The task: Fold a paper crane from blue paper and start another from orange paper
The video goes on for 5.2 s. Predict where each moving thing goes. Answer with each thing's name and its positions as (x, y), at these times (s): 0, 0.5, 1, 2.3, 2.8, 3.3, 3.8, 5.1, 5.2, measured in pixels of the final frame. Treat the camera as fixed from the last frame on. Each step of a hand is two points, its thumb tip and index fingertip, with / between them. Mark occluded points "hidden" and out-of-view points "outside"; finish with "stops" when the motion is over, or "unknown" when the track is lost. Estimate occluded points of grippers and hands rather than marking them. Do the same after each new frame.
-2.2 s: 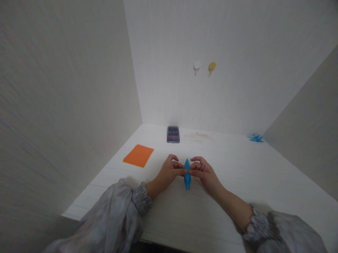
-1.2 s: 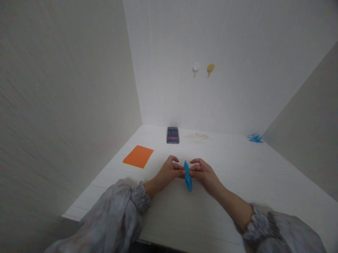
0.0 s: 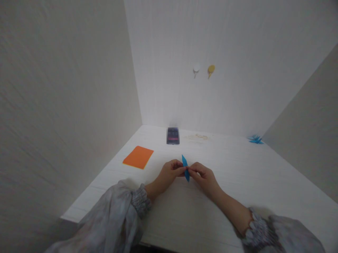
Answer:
folded blue origami paper: (186, 168) (188, 171) (188, 173) (189, 179) (188, 179) (187, 179) (187, 179) (187, 181) (186, 182)
left hand: (188, 168)/(184, 168) (188, 171)/(186, 167) (187, 169)/(184, 166) (188, 174)/(186, 171) (189, 175)/(181, 165) (188, 174)/(181, 164) (188, 173)/(177, 162) (188, 172)/(181, 164) (189, 173)/(179, 164)

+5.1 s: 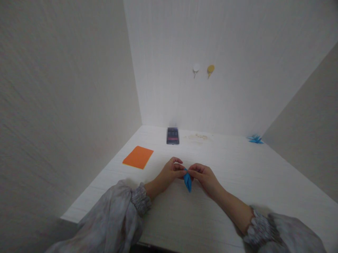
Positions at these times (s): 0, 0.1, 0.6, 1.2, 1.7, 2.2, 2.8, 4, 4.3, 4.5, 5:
folded blue origami paper: (187, 180) (187, 181) (188, 175) (191, 175) (192, 180) (193, 180) (193, 182) stops
left hand: (189, 172)/(181, 163) (189, 172)/(180, 163) (187, 167)/(181, 162) (188, 169)/(185, 165) (189, 174)/(186, 171) (188, 179)/(188, 172) (188, 180)/(188, 175) stops
right hand: (188, 171)/(189, 174) (187, 172)/(189, 174) (191, 171)/(188, 169) (193, 178)/(189, 170) (196, 180)/(189, 174) (197, 181)/(191, 179) (198, 180)/(191, 180) (197, 185)/(191, 185) (198, 187)/(190, 185) (195, 189)/(190, 183) (196, 187)/(190, 182)

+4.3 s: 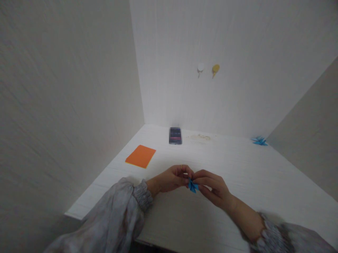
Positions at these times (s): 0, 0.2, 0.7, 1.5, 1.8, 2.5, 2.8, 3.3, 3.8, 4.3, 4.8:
folded blue origami paper: (193, 186) (192, 185) (194, 184) (193, 188) (193, 187) (190, 178) (191, 176) (193, 181) (193, 181) (191, 177) (190, 174)
left hand: (190, 183)/(190, 177) (190, 181)/(192, 176) (191, 181)/(191, 176) (191, 180)/(189, 177) (192, 177)/(191, 170) (192, 178)/(190, 166) (190, 169)/(190, 166) (192, 175)/(190, 171) (193, 175)/(191, 172) (192, 175)/(189, 166) (190, 172)/(188, 165)
right hand: (200, 187)/(192, 185) (198, 189)/(192, 183) (198, 187)/(192, 182) (198, 190)/(191, 183) (198, 188)/(191, 183) (198, 179)/(193, 175) (197, 173)/(196, 174) (194, 174)/(195, 174) (194, 174)/(195, 174) (192, 173)/(192, 166) (192, 172)/(190, 169)

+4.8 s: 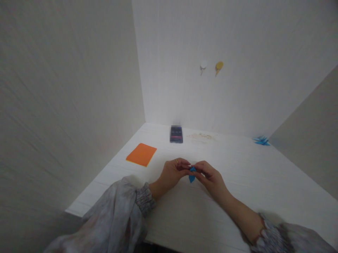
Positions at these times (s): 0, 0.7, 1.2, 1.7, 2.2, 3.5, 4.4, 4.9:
right hand: (194, 172)/(192, 169) (195, 171)/(197, 172) (196, 179)/(192, 172) (199, 173)/(194, 173) (198, 170)/(196, 174) (199, 171)/(197, 170) (196, 173)/(197, 173) (194, 171)/(194, 170)

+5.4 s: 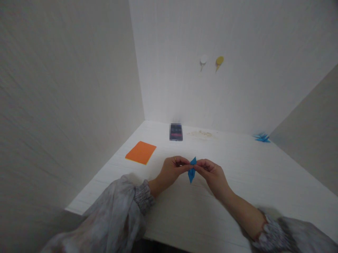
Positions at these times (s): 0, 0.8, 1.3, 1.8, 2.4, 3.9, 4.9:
folded blue origami paper: (192, 170) (191, 169) (191, 170) (190, 169) (189, 177) (190, 170) (192, 166)
left hand: (193, 167)/(190, 164) (193, 166)/(188, 163) (193, 169)/(188, 163) (192, 166)/(190, 166) (194, 173)/(190, 173) (193, 167)/(190, 168) (190, 161)/(193, 162)
right hand: (195, 166)/(195, 167) (195, 165)/(203, 161) (192, 166)/(198, 161) (192, 166)/(195, 162) (193, 165)/(194, 169) (193, 164)/(194, 171) (194, 164)/(191, 163)

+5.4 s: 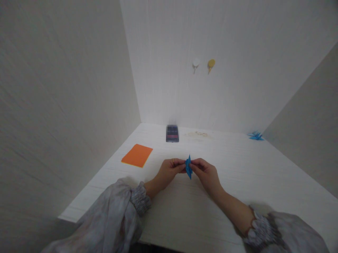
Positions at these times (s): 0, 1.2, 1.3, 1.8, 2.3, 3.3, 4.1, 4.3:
folded blue origami paper: (189, 167) (185, 167) (184, 167) (186, 172) (187, 171) (185, 173) (185, 179) (185, 180)
left hand: (187, 165)/(189, 163) (188, 166)/(186, 165) (188, 167)/(185, 165) (188, 168)/(184, 168) (189, 170)/(187, 167) (189, 168)/(187, 171) (191, 173)/(188, 175) (191, 174)/(187, 176)
right hand: (190, 165)/(189, 165) (189, 169)/(186, 168) (187, 171)/(186, 168) (187, 171)/(187, 171) (187, 168)/(187, 170) (191, 165)/(190, 165) (188, 167)/(189, 171) (189, 167)/(190, 172)

